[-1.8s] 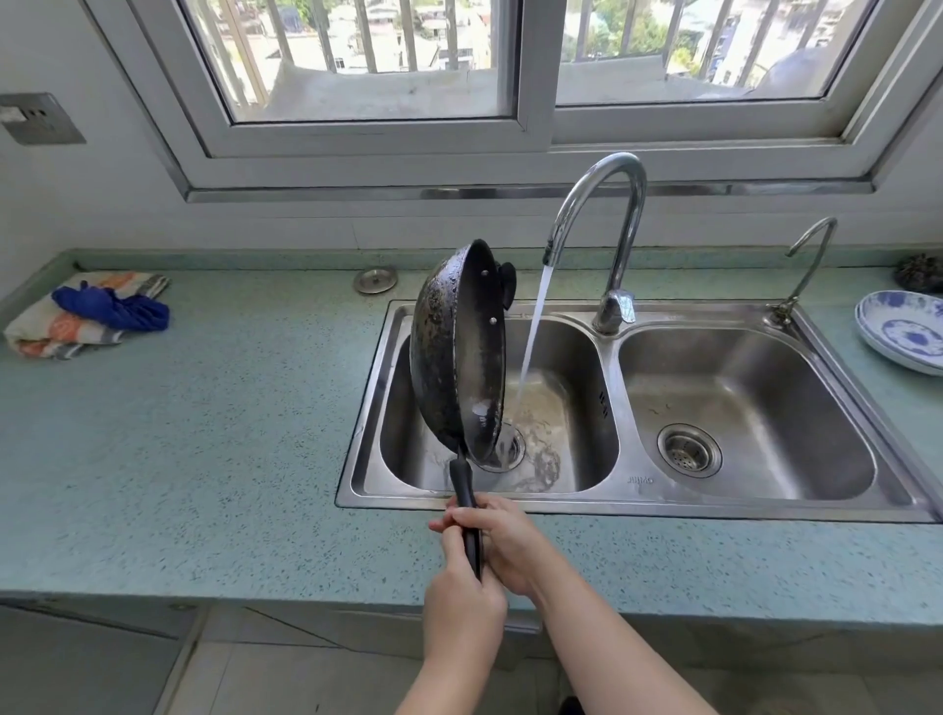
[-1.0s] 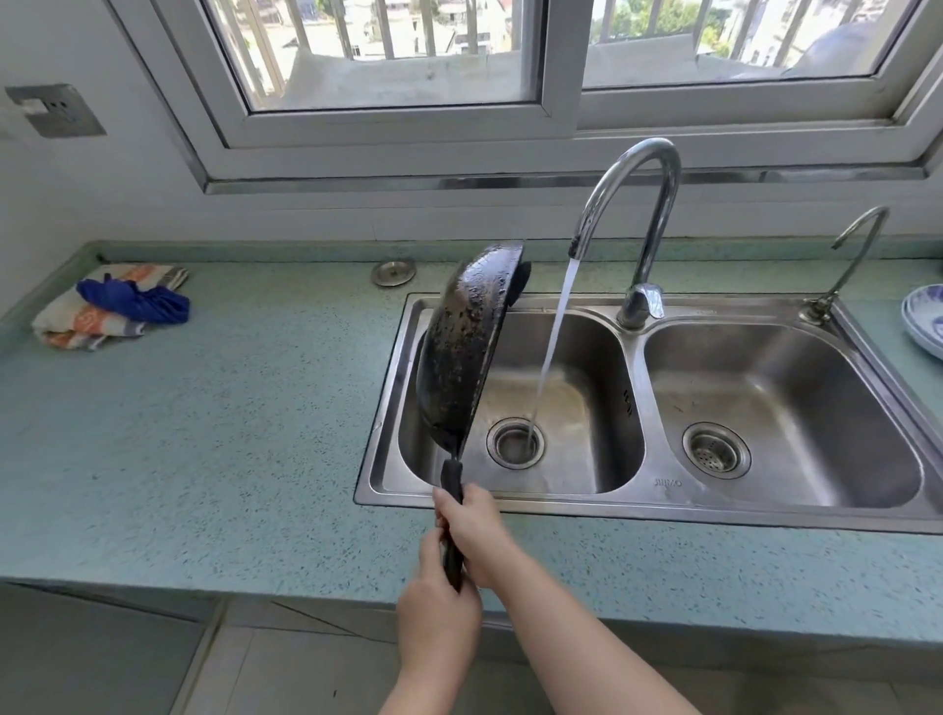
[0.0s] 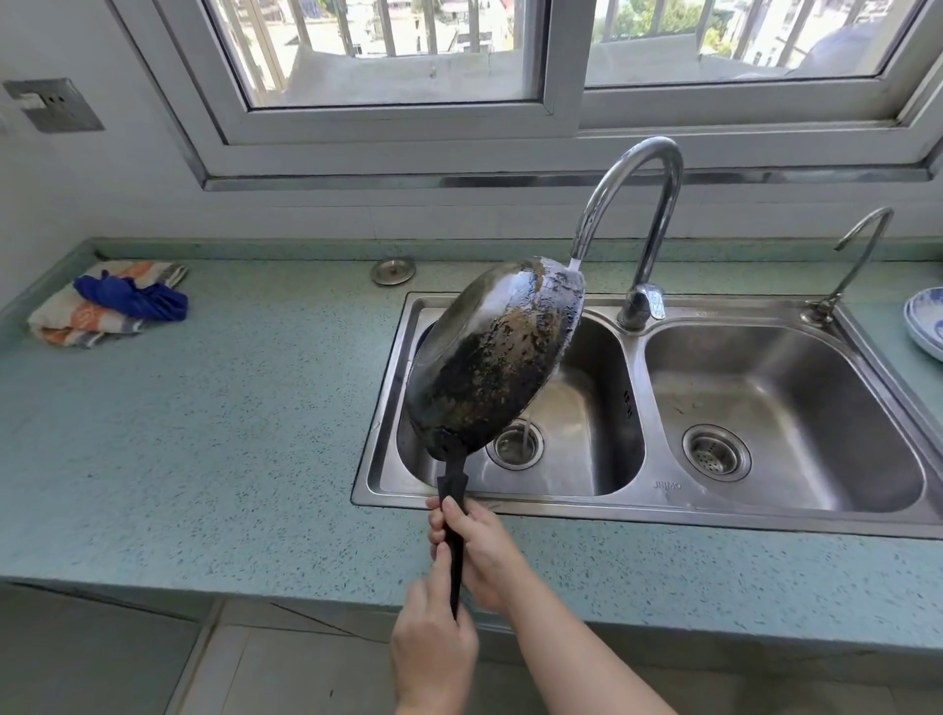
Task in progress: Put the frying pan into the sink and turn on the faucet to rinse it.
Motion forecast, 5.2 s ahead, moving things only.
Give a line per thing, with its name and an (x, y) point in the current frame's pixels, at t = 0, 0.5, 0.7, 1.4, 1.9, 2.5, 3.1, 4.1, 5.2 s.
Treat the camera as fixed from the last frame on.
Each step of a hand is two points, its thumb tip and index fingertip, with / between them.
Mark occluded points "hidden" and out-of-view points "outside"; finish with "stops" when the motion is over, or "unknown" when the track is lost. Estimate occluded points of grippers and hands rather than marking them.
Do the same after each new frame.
black frying pan: (491, 358) (525, 342) (529, 342) (518, 348) (516, 350) (502, 361) (515, 359) (529, 390) (532, 389)
left hand: (467, 610)/(458, 551) (506, 603)/(494, 523) (516, 597)/(503, 518) (505, 607)/(490, 529) (497, 610)/(482, 532) (475, 600)/(469, 539) (512, 564)/(505, 541) (542, 585)/(521, 547) (592, 476)/(567, 441)
right hand: (438, 501)/(427, 504) (478, 474)/(465, 479) (487, 469)/(474, 473) (475, 485)/(466, 488) (468, 487)/(458, 490) (458, 507)/(457, 519) (485, 485)/(496, 496) (498, 521)/(519, 519) (641, 439)/(655, 416)

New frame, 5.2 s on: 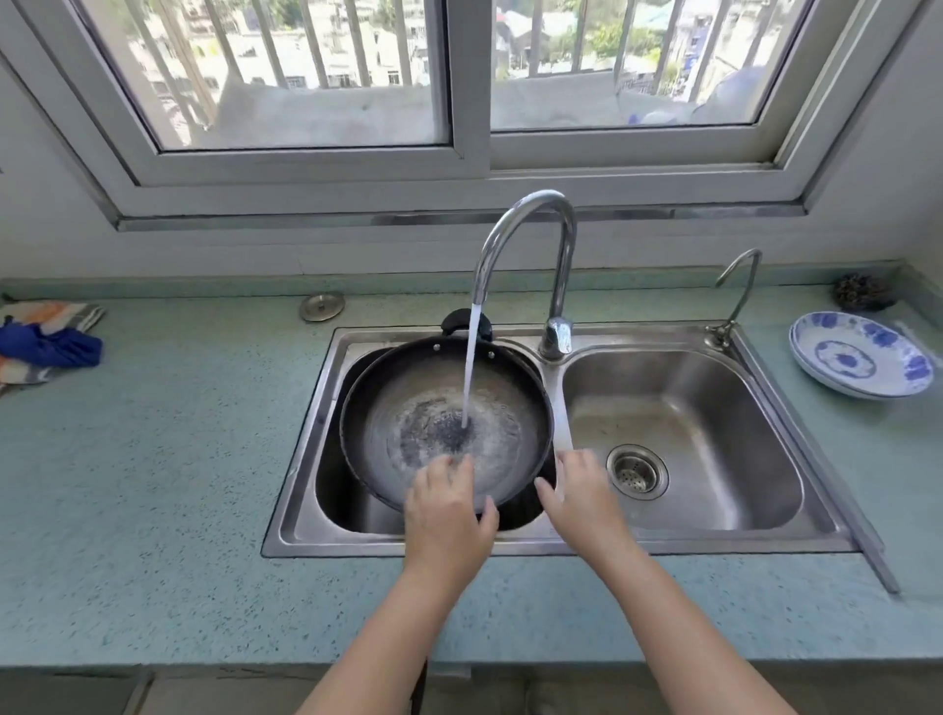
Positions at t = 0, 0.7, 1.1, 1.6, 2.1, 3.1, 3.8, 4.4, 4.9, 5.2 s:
left hand: (489, 518)/(469, 483) (544, 416)/(527, 411) (524, 445)/(512, 428) (484, 518)/(470, 478) (444, 597)/(419, 555) (428, 652)/(422, 641) (410, 689)/(412, 657) (395, 671)/(393, 657) (391, 644)/(406, 629) (391, 657)/(394, 649)
right hand: (537, 477)/(554, 452) (556, 380)/(561, 336) (545, 404)/(559, 356) (542, 447)/(551, 415) (475, 556)/(484, 533) (402, 609)/(419, 619) (400, 591)/(399, 599) (389, 584)/(381, 593) stops

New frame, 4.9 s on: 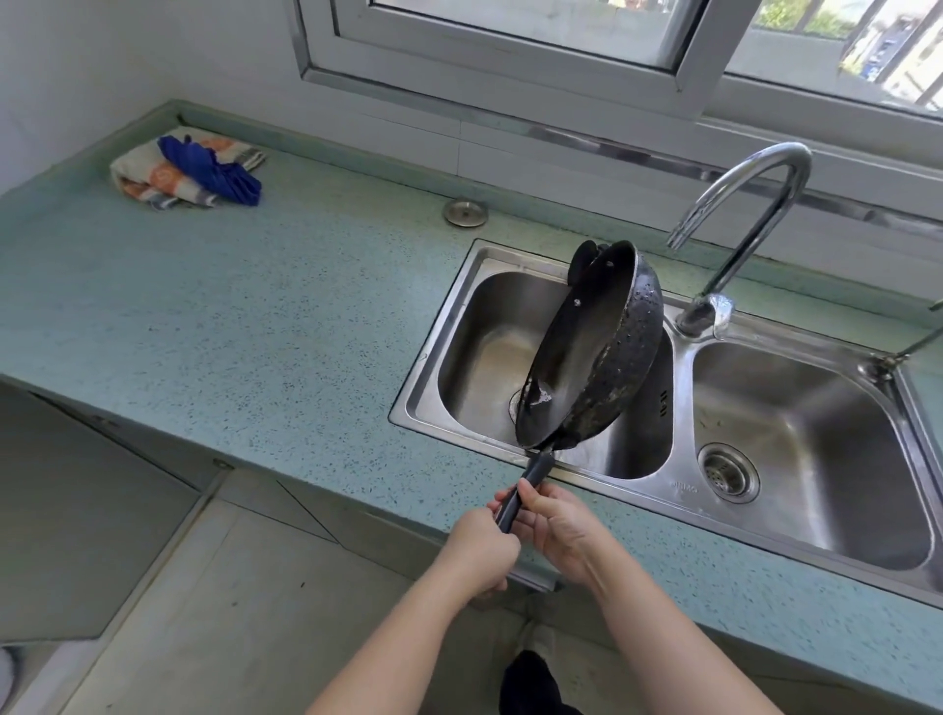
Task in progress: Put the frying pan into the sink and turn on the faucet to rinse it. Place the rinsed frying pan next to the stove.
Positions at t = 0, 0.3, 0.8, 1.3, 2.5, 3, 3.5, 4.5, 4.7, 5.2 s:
black frying pan: (594, 348) (592, 344) (581, 343) (581, 343) (602, 356) (596, 377) (598, 379) (598, 380) (598, 377) (535, 349)
left hand: (503, 535)/(513, 527) (499, 546)/(507, 540) (505, 548)/(508, 539) (505, 551)/(506, 540) (552, 563)/(562, 559) (581, 573)/(576, 555) (589, 577)/(586, 550) (628, 580)/(595, 540) (637, 584)/(599, 540) (589, 568)/(549, 536)
right hand: (512, 483)/(508, 488) (506, 482)/(507, 489) (500, 482)/(505, 489) (501, 481)/(505, 489) (549, 497)/(534, 503) (565, 506)/(545, 520) (576, 515)/(567, 525) (569, 530)/(571, 524) (573, 535)/(578, 524) (528, 524)/(539, 518)

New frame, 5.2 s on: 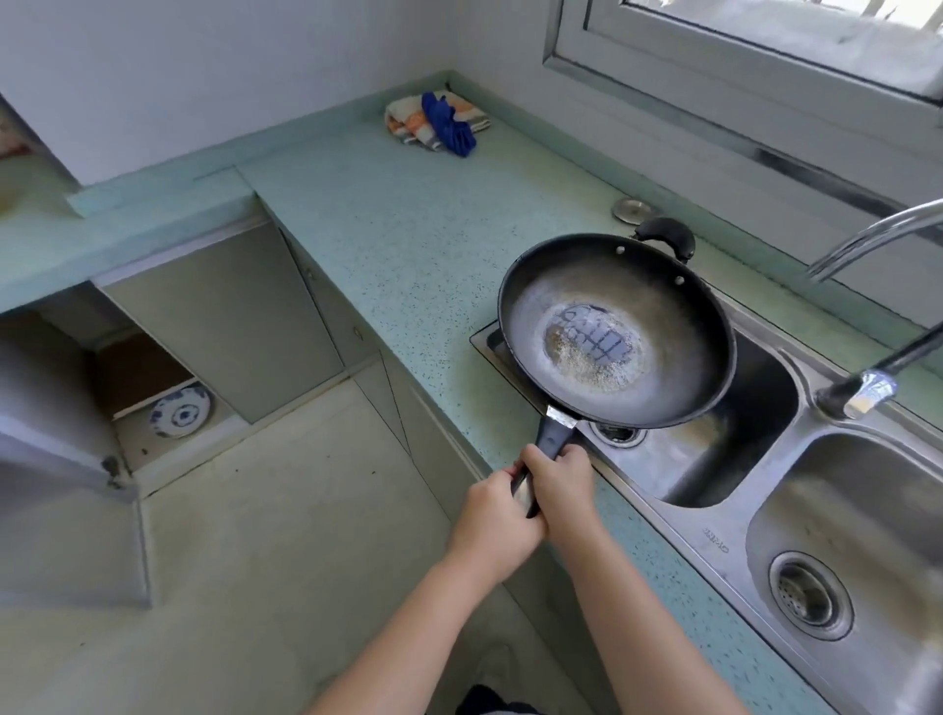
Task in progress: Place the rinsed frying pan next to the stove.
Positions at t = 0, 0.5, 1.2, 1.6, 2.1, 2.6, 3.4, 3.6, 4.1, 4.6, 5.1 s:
black frying pan: (616, 332) (438, 297) outside outside outside outside outside outside outside outside outside
left hand: (547, 505)/(533, 471) (412, 483)/(399, 454) (28, 586)/(35, 549) outside outside outside outside outside outside outside outside
right hand: (522, 454)/(535, 457) (387, 440)/(407, 443) (4, 552)/(42, 544) outside outside outside outside outside outside outside outside

